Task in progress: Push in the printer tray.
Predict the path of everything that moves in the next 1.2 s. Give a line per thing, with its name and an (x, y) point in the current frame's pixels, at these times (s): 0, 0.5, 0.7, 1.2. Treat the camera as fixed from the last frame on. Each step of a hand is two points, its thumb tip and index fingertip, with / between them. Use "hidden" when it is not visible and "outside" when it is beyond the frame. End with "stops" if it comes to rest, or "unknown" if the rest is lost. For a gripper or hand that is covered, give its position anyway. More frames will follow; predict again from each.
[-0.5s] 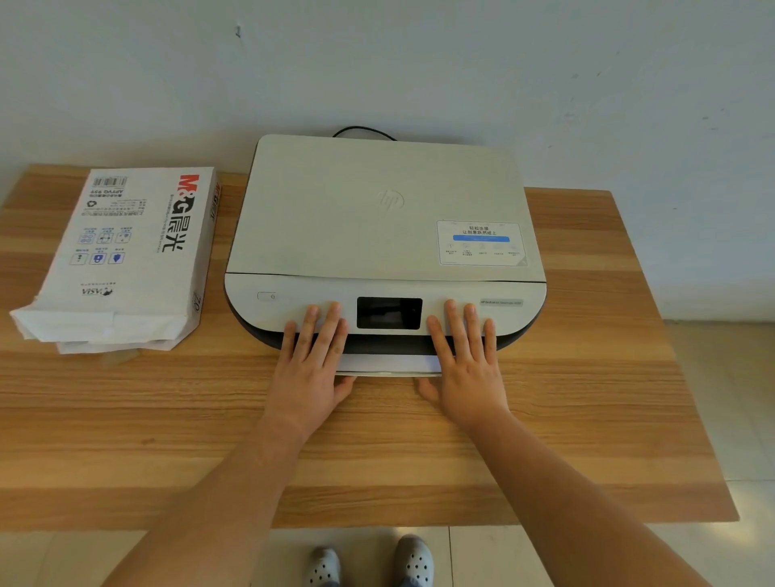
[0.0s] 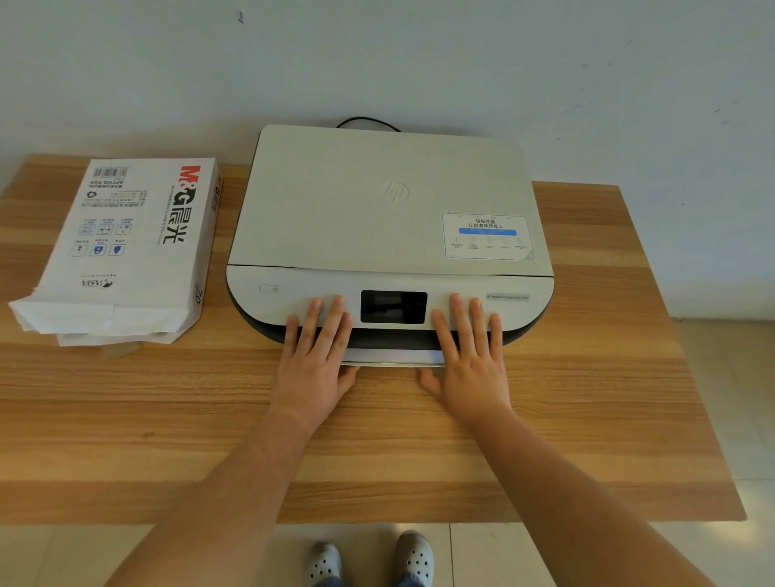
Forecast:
left hand: (350, 372)/(343, 313) (351, 364)/(345, 311) (351, 359)/(346, 309) (345, 351)/(344, 308)
right hand: (423, 371)/(441, 309) (421, 366)/(441, 307) (422, 360)/(441, 308) (428, 354)/(442, 308)

